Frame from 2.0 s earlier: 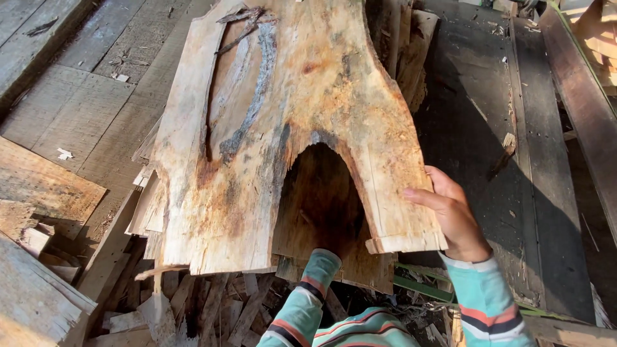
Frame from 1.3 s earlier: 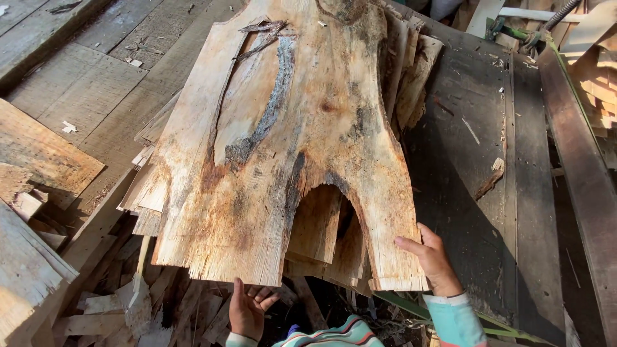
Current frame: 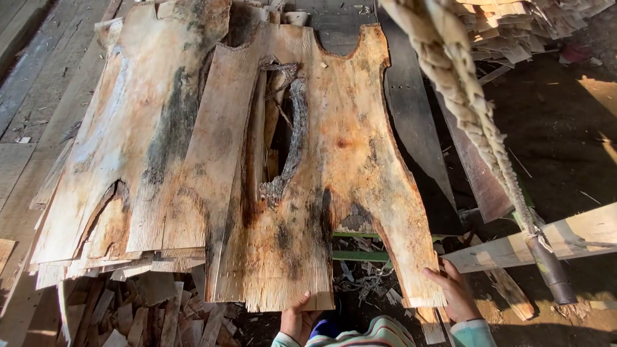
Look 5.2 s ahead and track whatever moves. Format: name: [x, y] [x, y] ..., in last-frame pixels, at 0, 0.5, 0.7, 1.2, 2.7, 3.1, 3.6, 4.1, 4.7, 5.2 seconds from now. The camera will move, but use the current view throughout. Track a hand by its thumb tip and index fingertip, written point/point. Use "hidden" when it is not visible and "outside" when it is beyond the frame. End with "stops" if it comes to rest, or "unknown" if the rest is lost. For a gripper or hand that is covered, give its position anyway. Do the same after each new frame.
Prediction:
wood veneer sheet with oval hole: [313, 159] [333, 158] [341, 162] [357, 167] [347, 178] [336, 188] [352, 166] [349, 169] [388, 163] [381, 172]
long cutter blade with green lever handle: [482, 164] [482, 164] [482, 164] [482, 164] [489, 165] [512, 220] [479, 141] [481, 138] [480, 138] [477, 131]
left hand: [303, 289]/[312, 290] [324, 306]/[330, 301] [343, 314]/[345, 307] [365, 340]/[372, 326] [364, 324]/[357, 314] [353, 328]/[355, 318] [343, 266]/[319, 257] [278, 245]/[256, 255] [390, 241]/[386, 229] [298, 254]/[300, 248]
right hand: [427, 266]/[439, 258] [474, 282]/[471, 267] [488, 310]/[478, 291] [514, 295]/[512, 298] [552, 292]/[544, 270] [539, 291]/[532, 267] [529, 280]/[525, 263] [529, 276]/[525, 257] [524, 276]/[520, 260] unknown

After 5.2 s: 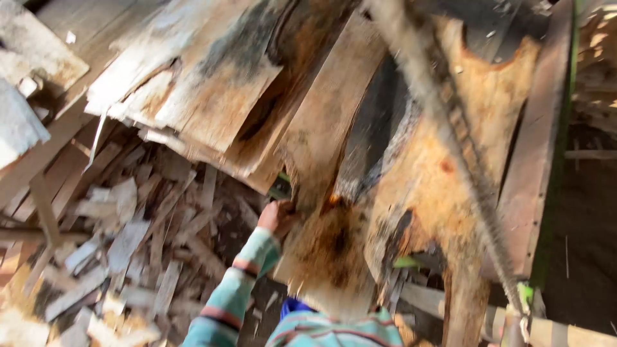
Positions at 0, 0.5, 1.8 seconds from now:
wood veneer sheet with oval hole: [410, 169] [409, 151] [428, 131]
left hand: [286, 194]/[292, 191] [300, 194]/[295, 170] [199, 143]/[210, 143]

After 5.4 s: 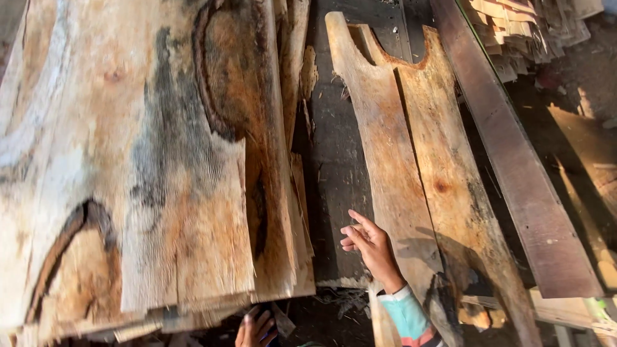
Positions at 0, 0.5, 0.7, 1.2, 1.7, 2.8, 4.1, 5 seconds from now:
wood veneer sheet with oval hole: [416, 188] [421, 212] [416, 206] [427, 193] [465, 209] [441, 200] [420, 149] [436, 166]
long cutter blade with green lever handle: [516, 169] [516, 169] [516, 169] [516, 169] [516, 169] [511, 190] [514, 196] [596, 219]
right hand: [350, 228]/[351, 210] [435, 341]/[426, 317] outside/[462, 327] [527, 343]/[519, 333] outside/[579, 319] [552, 340]/[552, 321] [512, 324]/[520, 309] [501, 313]/[497, 301]

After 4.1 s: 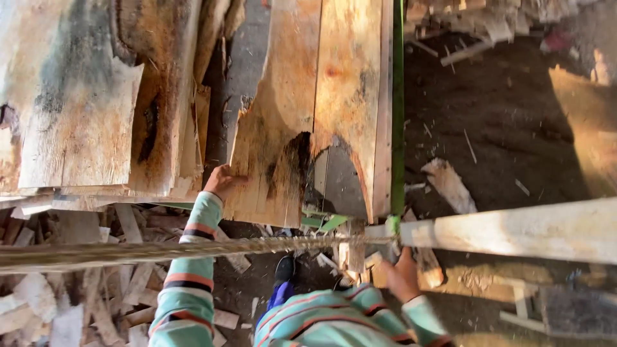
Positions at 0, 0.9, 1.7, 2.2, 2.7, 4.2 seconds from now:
wood veneer sheet with oval hole: [310, 92] [315, 105] [323, 112] [326, 109] [314, 110] [292, 107]
long cutter blade with green lever handle: [389, 135] [412, 141] stops
left hand: [248, 182]/[246, 176] [286, 227]/[261, 196] [277, 250]/[253, 211] [274, 251]/[254, 218] [232, 240]/[234, 230] [224, 233]/[227, 234]
right hand: [381, 261]/[394, 249] [383, 256]/[391, 249] [395, 249]/[397, 244] [399, 245]/[400, 243] [391, 245]/[392, 243] [369, 186]/[368, 182]

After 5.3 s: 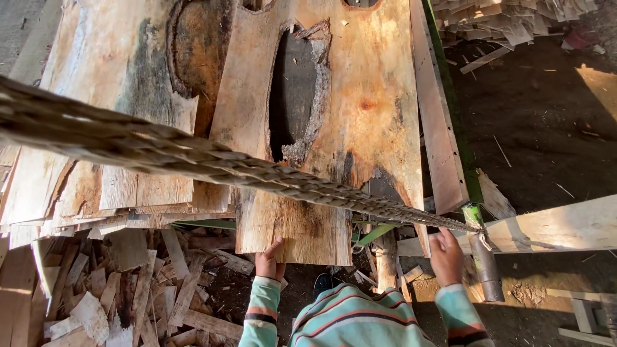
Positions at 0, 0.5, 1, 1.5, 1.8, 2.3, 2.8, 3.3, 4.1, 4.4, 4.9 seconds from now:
wood veneer sheet with oval hole: [333, 120] [342, 125] [343, 141] [347, 134] [350, 131] [358, 134] [369, 146] [365, 152] [366, 138] [369, 136] [370, 128]
long cutter blade with green lever handle: [443, 130] [450, 132] [455, 123] [454, 117] [452, 114] [447, 107] [446, 113] [449, 111] [446, 129] [446, 127] [444, 135]
left hand: [279, 237]/[277, 230] [285, 236]/[288, 234] [328, 300]/[330, 307] [344, 178]/[319, 160] [345, 165]/[324, 151] [353, 161]/[342, 147] [363, 161]/[355, 152] [361, 170]/[351, 163] [360, 155]/[356, 147] [363, 149]/[360, 145] [366, 141]/[361, 129]
right hand: [434, 237]/[438, 231] [480, 260]/[474, 259] [492, 257]/[483, 246] [495, 251]/[489, 249] [493, 252]/[488, 229] [482, 243]/[478, 228] [476, 244]/[470, 241] [480, 240]/[475, 225] [474, 253]/[470, 231] [467, 253]/[466, 228] [458, 242]/[464, 224]

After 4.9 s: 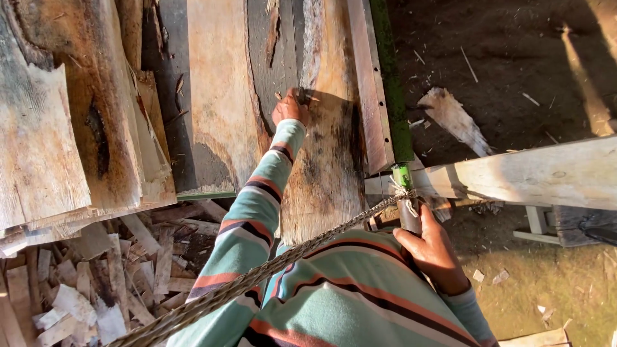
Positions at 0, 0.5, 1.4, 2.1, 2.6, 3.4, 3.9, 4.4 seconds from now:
wood veneer sheet with oval hole: [304, 87] [299, 104] [299, 124] [308, 122] [300, 96] [300, 90] stops
long cutter blade with green lever handle: [381, 96] [375, 90] [373, 86] [378, 73] stops
left hand: [302, 104]/[293, 90] [259, 208]/[216, 209] [252, 225]/[253, 226] [263, 230]/[264, 232] [267, 211]/[267, 210] [269, 220]/[267, 219] [266, 211]/[262, 212] [264, 211]/[260, 212]
right hand: [396, 229]/[404, 205] [394, 232]/[404, 210] [402, 234]/[404, 213] [368, 230]/[370, 225] [357, 194]/[358, 193] [357, 195]/[359, 192] [357, 190]/[357, 187] [360, 206]/[361, 200]

